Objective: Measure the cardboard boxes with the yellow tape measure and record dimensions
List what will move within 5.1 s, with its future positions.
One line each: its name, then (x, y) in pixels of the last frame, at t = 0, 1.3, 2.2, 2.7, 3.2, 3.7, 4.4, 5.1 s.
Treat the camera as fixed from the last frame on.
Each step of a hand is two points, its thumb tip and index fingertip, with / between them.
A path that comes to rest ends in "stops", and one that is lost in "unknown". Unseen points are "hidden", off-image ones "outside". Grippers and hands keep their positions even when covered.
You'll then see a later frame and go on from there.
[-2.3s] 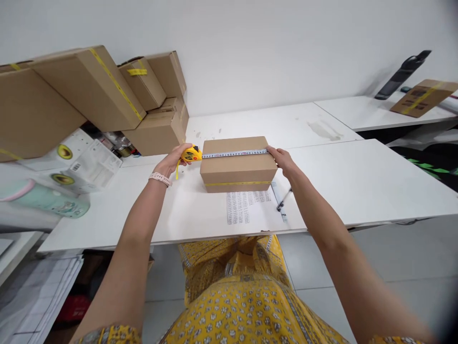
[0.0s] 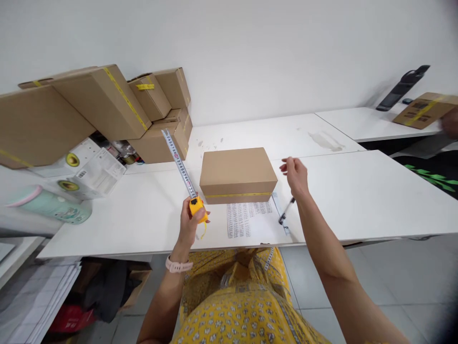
yellow tape measure: (198, 208) (241, 226) (249, 234) (244, 244) (240, 244) (249, 260) (248, 252) (228, 216)
left hand: (206, 208)/(198, 198) (252, 235)/(246, 216) (261, 246)/(250, 226) (257, 261)/(240, 229) (250, 256)/(236, 230) (256, 275)/(247, 240) (258, 270)/(244, 236) (232, 223)/(232, 205)
right hand: (287, 153)/(280, 161) (252, 144)/(248, 148) (251, 148)/(237, 146) (244, 153)/(243, 150) (247, 195)/(248, 184) (287, 167)/(277, 157) (255, 236)/(256, 242) (296, 207)/(292, 201)

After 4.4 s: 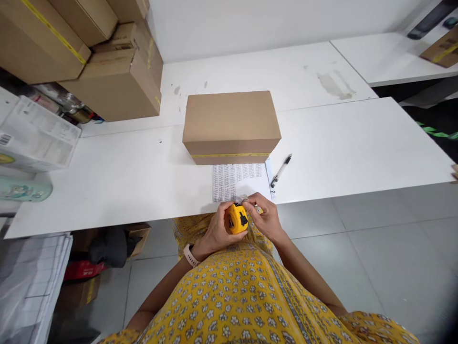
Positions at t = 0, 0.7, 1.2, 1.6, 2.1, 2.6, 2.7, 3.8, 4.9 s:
yellow tape measure: (238, 219) (216, 183) stops
black and white pen: (281, 170) (290, 175) (286, 186) (278, 178) (276, 170) (274, 173) stops
left hand: (246, 232)/(233, 202) (220, 190)/(220, 171) (253, 209)/(254, 190) stops
right hand: (245, 204)/(245, 209) (289, 169)/(286, 162) (284, 176)/(275, 188) (256, 172)/(259, 181) (252, 173)/(255, 177) stops

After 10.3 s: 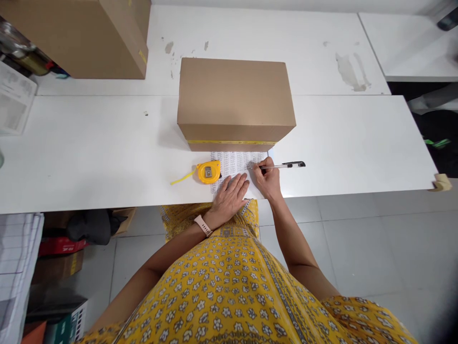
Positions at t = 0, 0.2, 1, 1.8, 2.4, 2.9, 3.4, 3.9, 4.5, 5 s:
yellow tape measure: (208, 172) (208, 172) (208, 172) (218, 182) (165, 129) (148, 77) (153, 80) (152, 86) stops
black and white pen: (280, 165) (280, 165) (291, 173) (315, 202) stops
left hand: (248, 200)/(248, 181) (248, 200)/(248, 181) (248, 199)/(248, 181) (222, 191)/(215, 173) (161, 129)/(155, 116) (139, 52)/(140, 71) (146, 58)/(143, 73) (144, 67)/(146, 80) (146, 68)/(149, 82) (148, 66)/(149, 82)
right hand: (254, 165)/(259, 169) (254, 165)/(260, 170) (294, 164)/(287, 153) (276, 170)/(270, 165) (314, 122)/(313, 116) (287, 79)/(293, 78) (278, 85)/(283, 84) (278, 85)/(282, 83) (280, 83)/(281, 85) (279, 81)/(283, 96)

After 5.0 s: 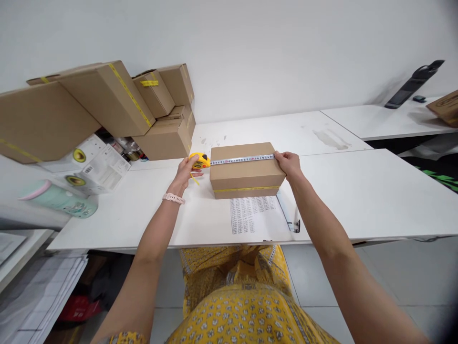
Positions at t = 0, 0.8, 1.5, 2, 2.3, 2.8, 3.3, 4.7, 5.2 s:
brown cardboard box with yellow tape: (246, 170) (246, 170) (246, 170) (246, 170) (245, 167) (243, 152) stops
yellow tape measure: (200, 161) (250, 199) (264, 205) (204, 203) (202, 182) (223, 188) (251, 207) (260, 212) (259, 213)
left hand: (201, 153)/(198, 159) (252, 190)/(258, 193) (267, 193)/(268, 196) (209, 199)/(202, 191) (206, 177)/(202, 173) (228, 186)/(223, 177) (256, 204)/(250, 196) (268, 212)/(259, 201) (267, 214)/(260, 200)
right hand: (272, 152)/(277, 159) (245, 136)/(251, 142) (249, 142)/(251, 146) (292, 158)/(288, 157) (272, 156)/(272, 152) (265, 127)/(260, 132) (263, 133)/(248, 128) stops

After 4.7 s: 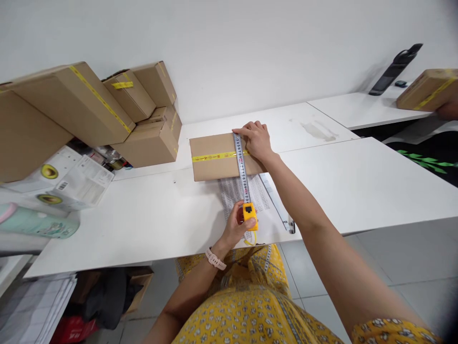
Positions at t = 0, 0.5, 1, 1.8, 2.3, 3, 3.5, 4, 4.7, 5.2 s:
brown cardboard box with yellow tape: (227, 156) (226, 156) (227, 163) (232, 171) stops
yellow tape measure: (250, 216) (250, 217) (238, 229) (242, 248) (245, 270) (235, 238) (221, 218) (219, 222) stops
black and white pen: (291, 225) (291, 225) (291, 225) (291, 225) (291, 225) (291, 225) (291, 217) (262, 210) (252, 206) (248, 207)
left hand: (256, 218)/(249, 204) (255, 220)/(249, 204) (246, 240)/(235, 216) (248, 263)/(239, 231) (251, 290)/(249, 251) (240, 250)/(234, 218) (242, 234)/(245, 219) (260, 245)/(266, 231) stops
right hand: (245, 133)/(232, 132) (245, 134)/(232, 132) (237, 140)/(237, 137) (262, 173)/(253, 168) (302, 194)/(303, 185) (293, 207)/(293, 210) (301, 205)/(295, 197) (281, 207)/(271, 213) (264, 211)/(271, 218) (261, 211)/(269, 218)

